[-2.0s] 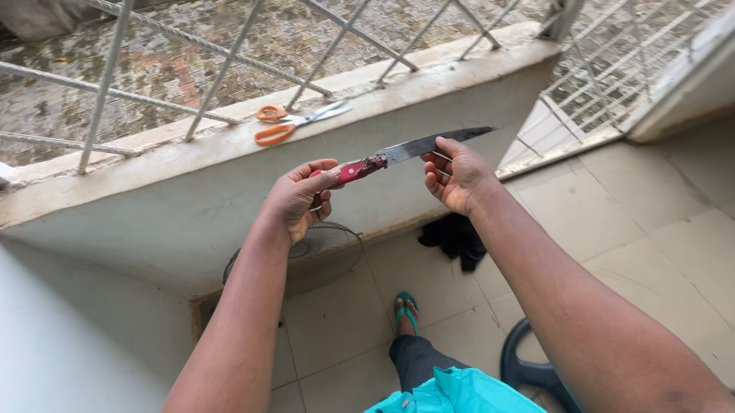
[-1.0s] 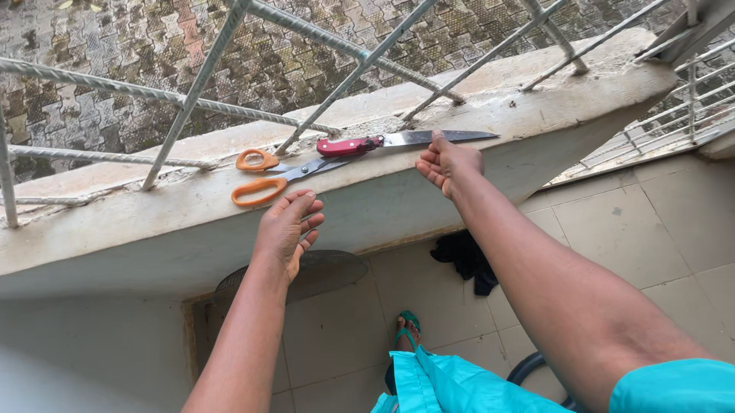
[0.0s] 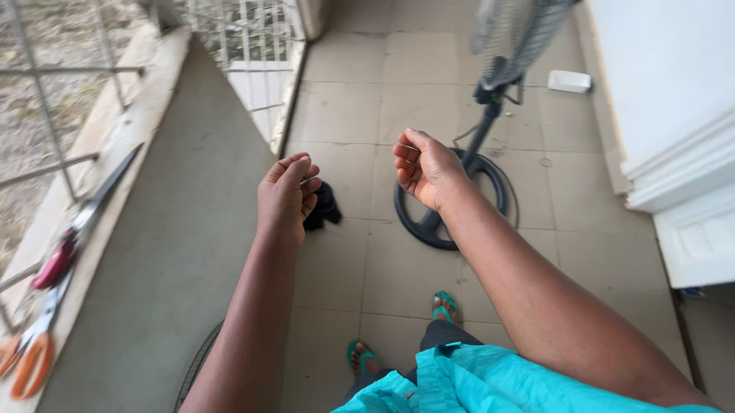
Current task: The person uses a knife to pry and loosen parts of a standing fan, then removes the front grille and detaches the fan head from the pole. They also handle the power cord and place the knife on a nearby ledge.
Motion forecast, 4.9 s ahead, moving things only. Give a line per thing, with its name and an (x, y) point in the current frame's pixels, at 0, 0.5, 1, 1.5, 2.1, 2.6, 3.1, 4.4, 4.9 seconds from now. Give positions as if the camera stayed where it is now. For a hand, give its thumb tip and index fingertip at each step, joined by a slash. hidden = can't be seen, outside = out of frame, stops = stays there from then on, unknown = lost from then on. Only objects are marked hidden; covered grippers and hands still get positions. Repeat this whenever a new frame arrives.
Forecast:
screw with black knob: hidden (524, 73) (524, 73) (524, 73) (530, 57) (530, 57) (528, 59) stops
black fan control box with cord: (489, 83) (489, 83) (489, 83) (489, 83) (501, 59) (501, 59) (501, 61) stops
left hand: (306, 160)/(305, 159) (528, 134)/(523, 137) (504, 127)/(505, 126) (487, 90)/(466, 99) (507, 55)/(488, 73) (507, 55)/(497, 68) (506, 55)/(499, 70) stops
right hand: (411, 132)/(405, 141) (621, 127)/(600, 135) (602, 95)/(579, 109) (542, 72)/(533, 78) (513, 68)/(514, 68) (515, 68)/(518, 64) (521, 67)/(516, 68) (518, 75)/(523, 71) (518, 68)/(511, 77)

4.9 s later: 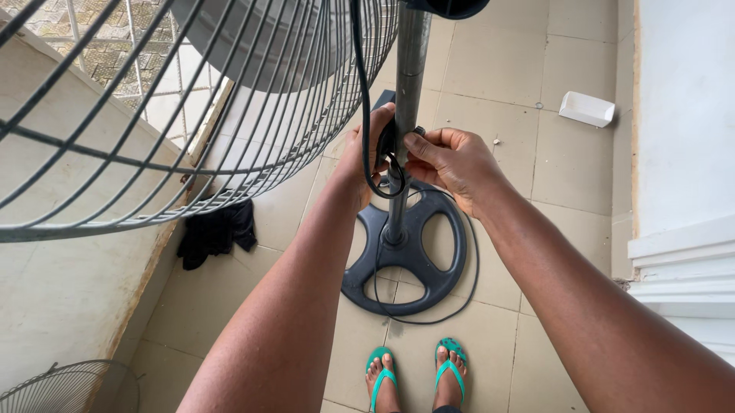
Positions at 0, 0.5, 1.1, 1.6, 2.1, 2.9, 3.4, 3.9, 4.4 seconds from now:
screw with black knob: (418, 133) (417, 129) (414, 130) (413, 131) (409, 135) (408, 135) (405, 143) stops
black fan control box with cord: (385, 124) (384, 122) (377, 127) (376, 132) (375, 133) (372, 138) (375, 141) stops
right hand: (407, 136)/(409, 142) (408, 148)/(422, 143) (404, 139)/(416, 130) (401, 139)/(411, 136) (406, 148)/(422, 129) (399, 146)/(416, 131) (414, 123)/(407, 140) (407, 150)/(419, 131) (414, 125)/(409, 140)

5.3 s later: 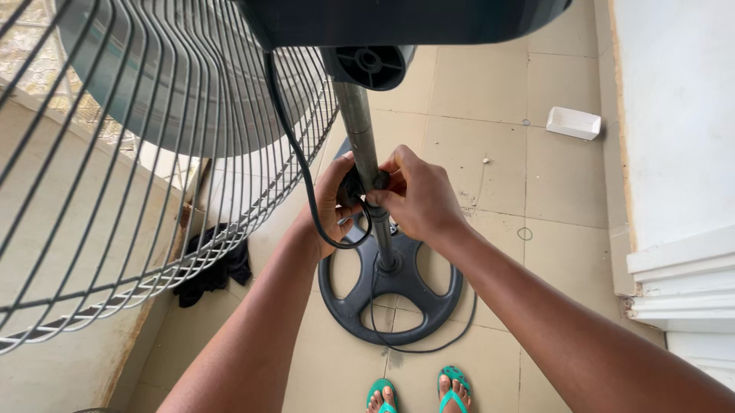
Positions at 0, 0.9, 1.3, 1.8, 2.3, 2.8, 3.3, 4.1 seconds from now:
right hand: (371, 193)/(386, 178) (369, 190)/(377, 173) (371, 196)/(382, 175) (372, 194)/(381, 176) (377, 171)/(376, 179) (377, 186)/(380, 179) (373, 198)/(383, 173) (381, 166)/(376, 170)

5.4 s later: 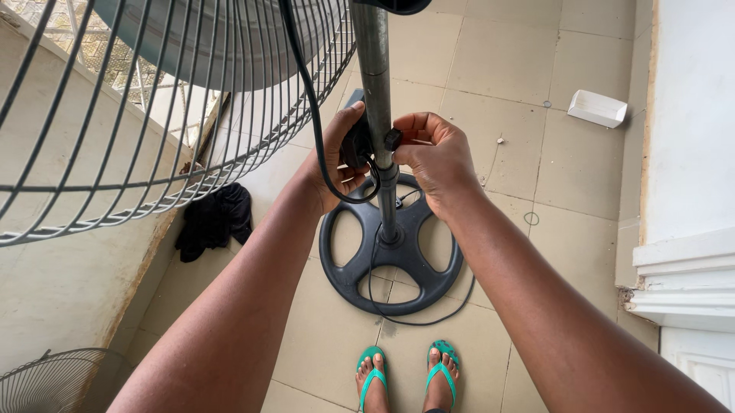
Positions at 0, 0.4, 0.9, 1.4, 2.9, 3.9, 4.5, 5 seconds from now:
left hand: (353, 107)/(372, 135) (350, 102)/(366, 129) (354, 102)/(369, 126) (354, 103)/(374, 127) (357, 100)/(377, 129) (353, 99)/(372, 120) (355, 97)/(374, 118) (359, 98)/(376, 125)
right hand: (391, 148)/(394, 125) (399, 124)/(393, 130) (394, 128)/(392, 128) (403, 123)/(395, 138) (387, 144)/(397, 123) (387, 141)/(395, 128) (393, 137)/(395, 131) (395, 139)/(403, 123)

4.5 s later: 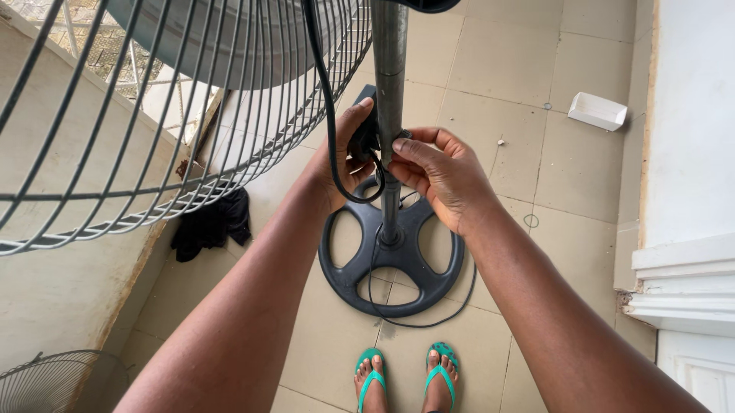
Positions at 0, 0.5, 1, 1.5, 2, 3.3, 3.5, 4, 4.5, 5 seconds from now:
screw with black knob: (403, 137) (403, 142) (406, 142) (410, 147) (404, 146) (402, 142) (406, 144) (403, 136) (403, 142) (429, 153)
black fan control box with cord: (364, 127) (363, 135) (365, 135) (370, 133) (367, 132) (362, 131) (363, 133) (359, 128) (358, 134) (346, 146)
left hand: (363, 102)/(379, 123) (366, 103)/(381, 130) (369, 106)/(383, 129) (375, 108)/(386, 130) (370, 103)/(381, 127) (362, 103)/(375, 125) (363, 102)/(375, 127) (360, 102)/(371, 123) (363, 106)/(372, 126) (337, 122)/(350, 142)
right hand: (400, 143)/(402, 136) (402, 145)/(409, 128) (400, 150)/(413, 129) (402, 160)/(411, 138) (409, 139)/(409, 136) (408, 127)/(400, 137) (402, 156)/(410, 134) (403, 144)/(405, 134) (401, 141)/(404, 133) (426, 171)/(434, 151)

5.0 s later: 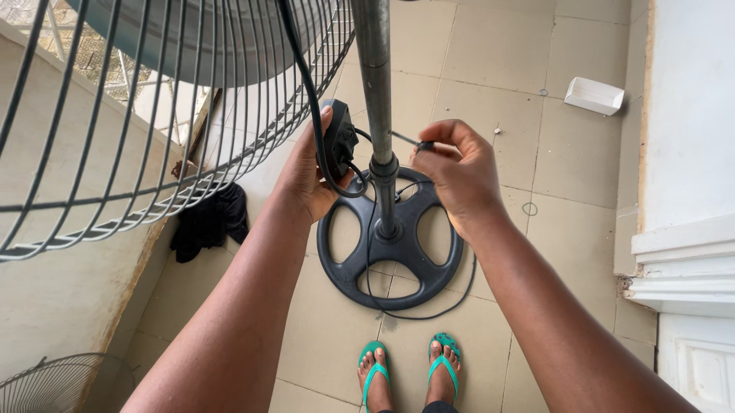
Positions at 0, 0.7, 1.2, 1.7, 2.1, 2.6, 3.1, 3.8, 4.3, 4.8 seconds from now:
screw with black knob: (417, 143) (403, 209) (380, 190) (303, 236) (143, 354) outside outside outside outside outside
black fan control box with cord: (338, 138) (316, 182) (347, 197) stops
left hand: (323, 114)/(339, 134) (296, 156)/(314, 173) (303, 179)/(302, 194) (209, 261)/(226, 252) outside outside outside outside outside outside
right hand: (414, 162)/(421, 142) (383, 185)/(383, 179) (370, 199)/(369, 174) (269, 254)/(274, 257) outside outside outside outside outside outside

